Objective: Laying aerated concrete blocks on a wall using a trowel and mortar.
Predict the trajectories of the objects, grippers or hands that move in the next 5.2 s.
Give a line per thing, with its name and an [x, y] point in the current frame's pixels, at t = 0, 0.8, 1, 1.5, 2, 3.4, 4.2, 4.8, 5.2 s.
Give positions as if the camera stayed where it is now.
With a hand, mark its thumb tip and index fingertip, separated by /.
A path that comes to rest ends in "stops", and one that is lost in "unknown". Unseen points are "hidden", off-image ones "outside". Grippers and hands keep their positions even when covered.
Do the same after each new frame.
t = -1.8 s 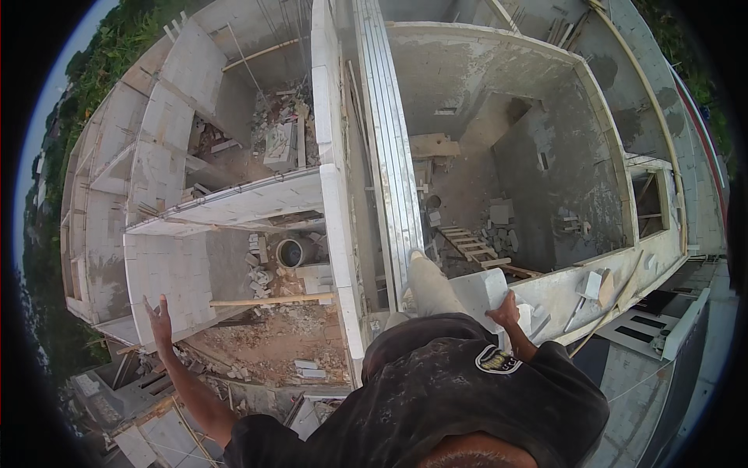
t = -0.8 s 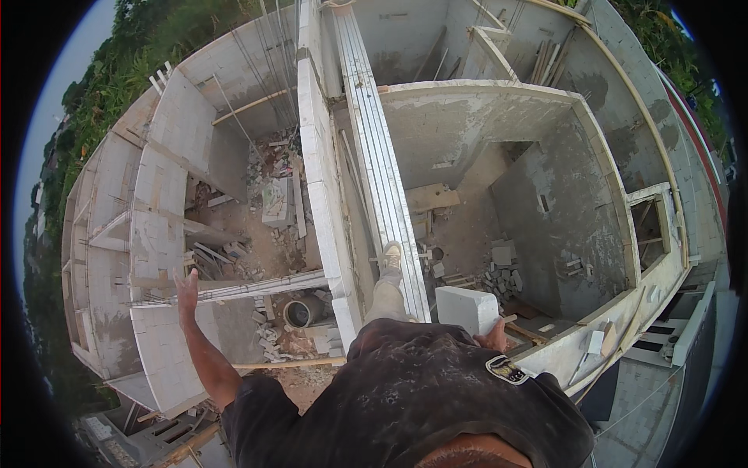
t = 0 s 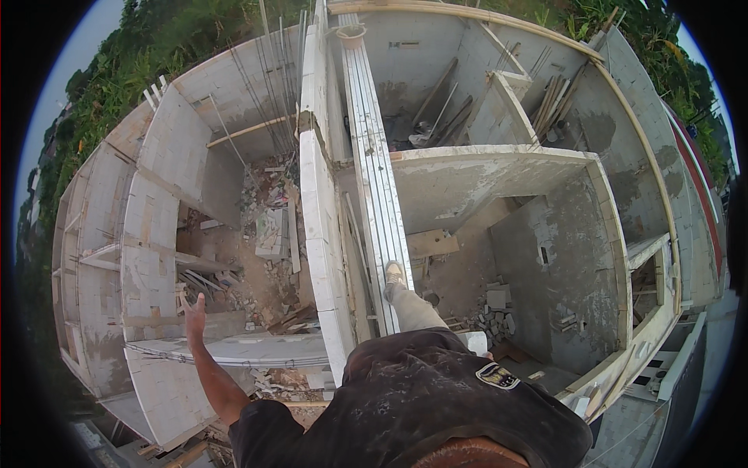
white aerated concrete block: [473, 344] [446, 225] [444, 198] [434, 138] hidden [375, 28] [368, 7] [365, 7] [348, 6]
left hand: [201, 295]/[183, 292] [207, 169]/[189, 174] [203, 137]/[183, 139] [238, 73]/[221, 75] [245, 62]/[230, 69] [339, 39]/[339, 52] [353, 25]/[361, 32] [353, 19]/[357, 28] [343, 1]/[338, 12]
right hand: [432, 318]/[456, 300] [450, 246]/[473, 232] [450, 211]/[464, 204] [398, 126]/[409, 121] unknown

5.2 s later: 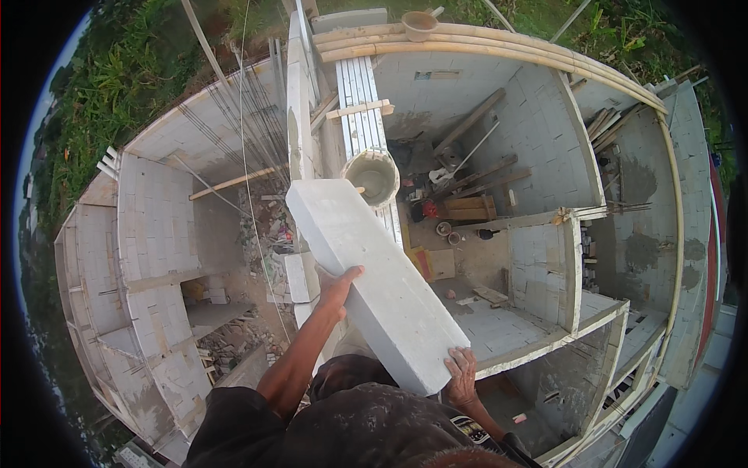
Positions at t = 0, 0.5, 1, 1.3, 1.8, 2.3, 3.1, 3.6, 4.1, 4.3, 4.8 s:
white aerated concrete block: [376, 284] [320, 197] [268, 264] [252, 248] [199, 267] [210, 290] [227, 191] [257, 165] [271, 181] [274, 185] [276, 187]
left hand: [363, 270]/[349, 268] [319, 264]/[254, 208] [253, 334]/[207, 262] [243, 332]/[191, 265] [204, 323]/[163, 293] [204, 314]/[175, 297] [225, 192]/[198, 183] [259, 164]/[232, 152] [273, 181]/[247, 171] [276, 187]/[250, 176] [281, 188]/[254, 176]
right hand: [443, 371]/[445, 361] [361, 250]/[359, 241] [302, 317]/[292, 314] [304, 312]/[303, 301] [268, 299]/[273, 292] [260, 315]/[264, 299] [416, 286]/[413, 267] [422, 288]/[421, 271] stops

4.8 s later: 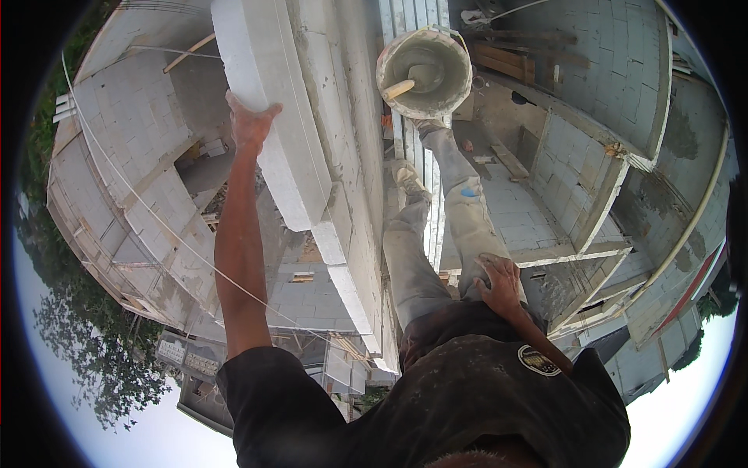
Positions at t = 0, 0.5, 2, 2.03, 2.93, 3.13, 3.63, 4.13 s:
white aerated concrete block: [271, 102] [281, 99] [286, 92] [287, 92] stops
left hand: [279, 106]/[228, 92] [291, 103]/[238, 91] [297, 104]/[244, 89] [297, 103]/[245, 88] stops

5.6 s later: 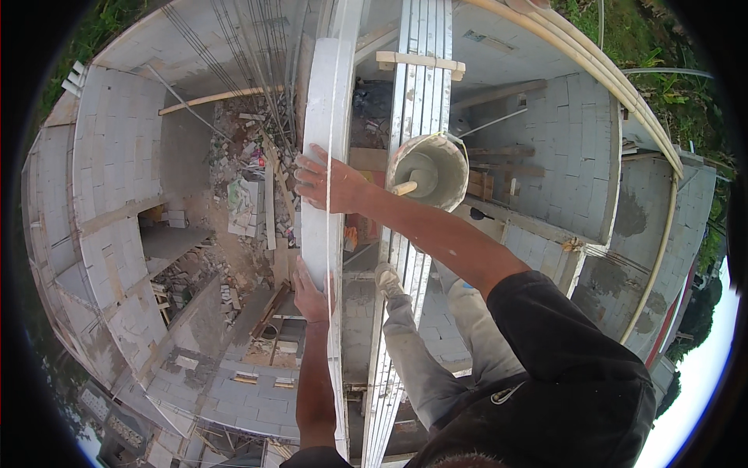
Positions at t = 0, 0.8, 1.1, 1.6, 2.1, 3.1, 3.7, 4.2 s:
white aerated concrete block: [325, 175] [320, 173] [314, 172] [289, 174] [293, 174] [314, 193] [318, 205] [322, 173]
wooden-handled mortar trowel: [414, 185] [414, 185] [411, 185] [406, 185] [435, 204] [367, 173] [361, 313] [432, 213]
left hand: [330, 274]/[297, 257] [325, 273]/[295, 258] [318, 278]/[288, 261] [306, 285]/[272, 275] [307, 285]/[275, 274] [314, 273]/[284, 259] [316, 270]/[288, 256] [333, 270]/[286, 252]
right hand: [309, 201]/[303, 190] [305, 200]/[299, 190] [389, 162]/[392, 145] [396, 182]/[399, 180] [431, 235]/[438, 218] [373, 174]/[365, 185] [369, 313]/[365, 319] [433, 232]/[438, 226]

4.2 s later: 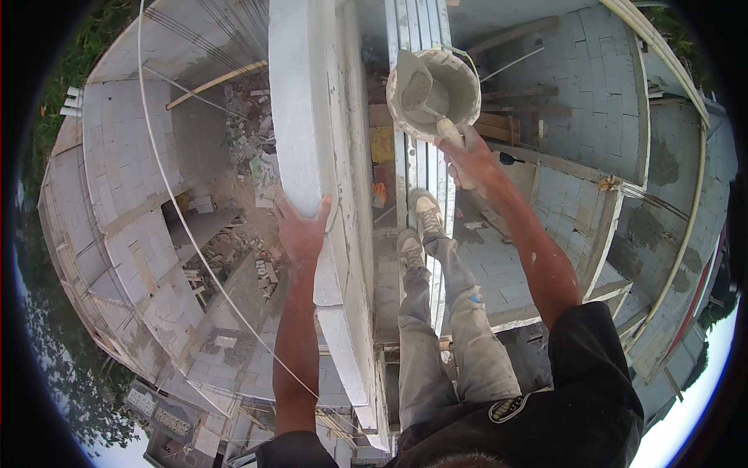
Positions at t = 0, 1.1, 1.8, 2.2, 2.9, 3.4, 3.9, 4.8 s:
white aerated concrete block: [302, 94] [318, 91] [315, 86] [316, 87] [311, 114] [315, 126] [307, 127] [303, 127]
wooden-handled mortar trowel: [432, 113] outside outside outside [332, 73] [329, 188] [314, 192] [371, 203]
left hand: [328, 198]/[274, 185] [347, 214]/[296, 197] [347, 217]/[295, 199] [346, 217]/[294, 200] [313, 201]/[291, 188] [314, 199]/[293, 191] [310, 203]/[289, 200] [299, 204]/[280, 202]
right hand: [436, 135]/[445, 135] outside outside outside [387, 110]/[402, 80] [377, 207]/[388, 185] [370, 213]/[379, 188] [372, 232]/[386, 207]

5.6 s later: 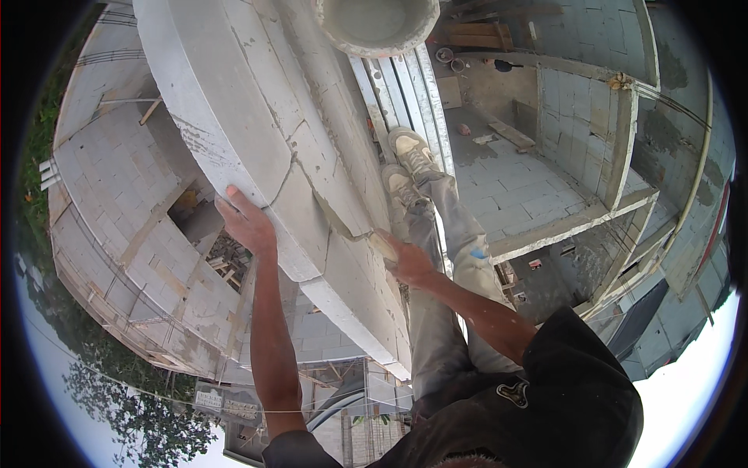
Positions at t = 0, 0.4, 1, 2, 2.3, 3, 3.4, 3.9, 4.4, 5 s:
white aerated concrete block: [213, 99] [212, 90] [220, 110] [218, 115] [218, 115] [225, 110] [223, 109] [219, 100] [219, 98] [222, 114]
wooden-handled mortar trowel: [354, 236] [350, 250] [431, 4] [425, 29] [417, 37] [395, 79] [352, 180] [328, 217] [334, 225] [465, 38]
right hand: [383, 258]/[376, 220] [381, 278]/[379, 238] [457, 4]/outside [464, 30]/[442, 17] [447, 60]/[438, 43] [403, 119]/[412, 91] [374, 207]/[379, 185] [367, 240]/[354, 208] [371, 249]/[358, 219] [437, 41]/[442, 43]

